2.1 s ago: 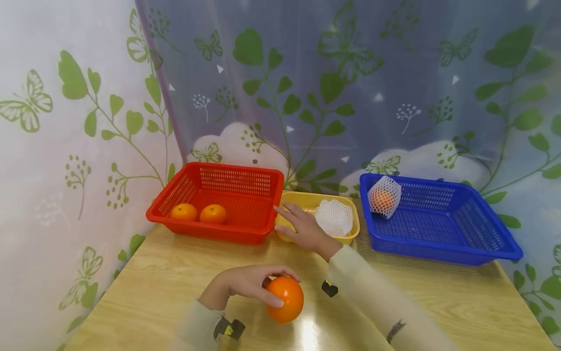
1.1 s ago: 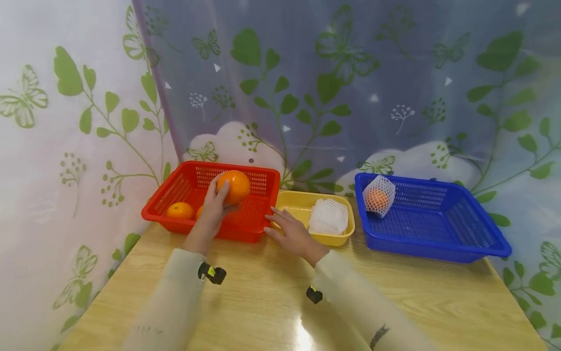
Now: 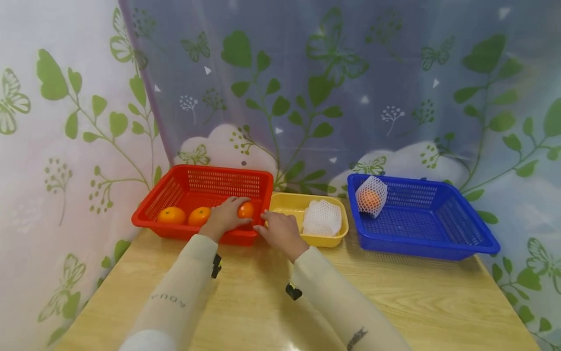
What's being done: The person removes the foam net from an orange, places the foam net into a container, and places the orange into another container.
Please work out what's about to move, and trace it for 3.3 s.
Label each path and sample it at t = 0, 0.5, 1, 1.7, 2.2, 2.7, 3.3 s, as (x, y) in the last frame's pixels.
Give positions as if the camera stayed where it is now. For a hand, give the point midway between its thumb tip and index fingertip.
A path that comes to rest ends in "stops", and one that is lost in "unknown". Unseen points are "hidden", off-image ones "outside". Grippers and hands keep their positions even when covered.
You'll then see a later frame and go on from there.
orange: (244, 211) (242, 218) (243, 219) (242, 221) (242, 222) (236, 224) (236, 224)
left hand: (253, 208) (253, 215) (254, 213) (255, 216) (254, 213) (253, 202) (289, 202)
right hand: (259, 219) (259, 220) (259, 220) (259, 220) (259, 220) (262, 217) (306, 221)

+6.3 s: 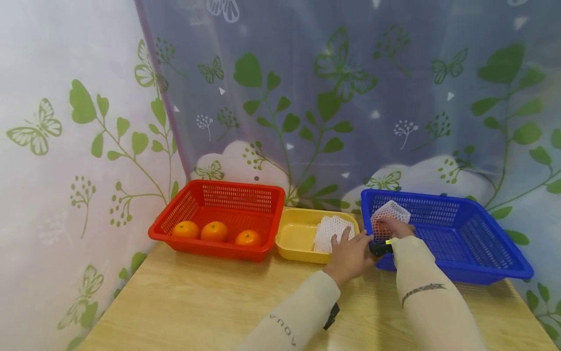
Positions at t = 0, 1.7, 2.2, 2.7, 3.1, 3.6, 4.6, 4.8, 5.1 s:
orange: hidden (383, 232) (359, 257) (336, 274) (326, 292) (323, 304) (321, 310) stops
white foam net: hidden (395, 229) (370, 252) (345, 268) (332, 284) (325, 298) (322, 305) stops
left hand: (371, 243) (359, 227) (342, 228) (333, 257) (324, 273) (319, 289) (317, 295) stops

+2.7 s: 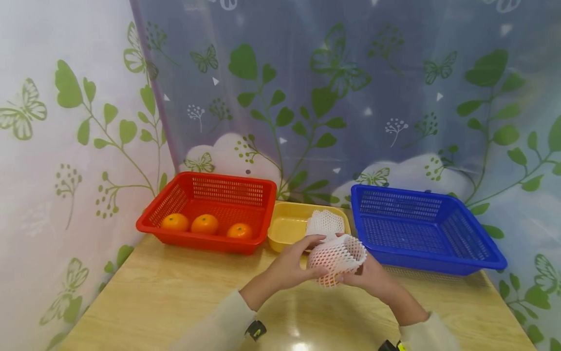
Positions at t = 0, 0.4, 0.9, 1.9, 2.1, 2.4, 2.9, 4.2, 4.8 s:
orange: (328, 265) (318, 283) (314, 295) (312, 301) stops
white foam net: (337, 259) (323, 275) (316, 289) (313, 296) stops
left hand: (325, 249) (316, 265) (310, 280) (308, 287) (308, 286) (309, 286) (313, 279) (309, 277) (311, 282)
right hand: (333, 251) (324, 265) (316, 282) (316, 281) (315, 284) (316, 281) (319, 277) (312, 284) (315, 283)

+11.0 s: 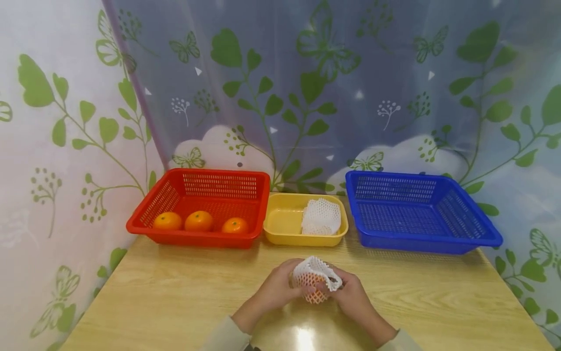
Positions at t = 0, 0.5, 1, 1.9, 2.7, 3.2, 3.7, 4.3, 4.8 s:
white foam net: (316, 277) (317, 274) (316, 270) (317, 268) stops

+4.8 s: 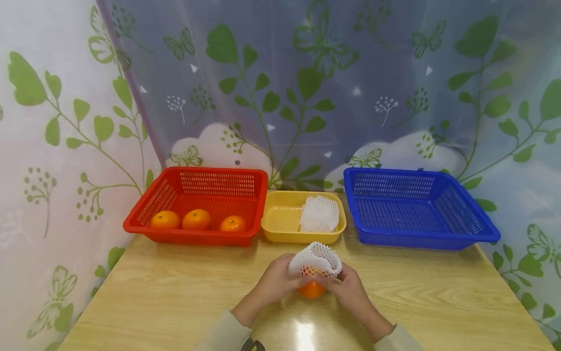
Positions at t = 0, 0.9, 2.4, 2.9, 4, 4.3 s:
white foam net: (315, 261) (312, 263) (317, 263) (315, 255) (333, 203) (329, 195)
right hand: (316, 264) (314, 264) (323, 255) (325, 252) (342, 206) (340, 196)

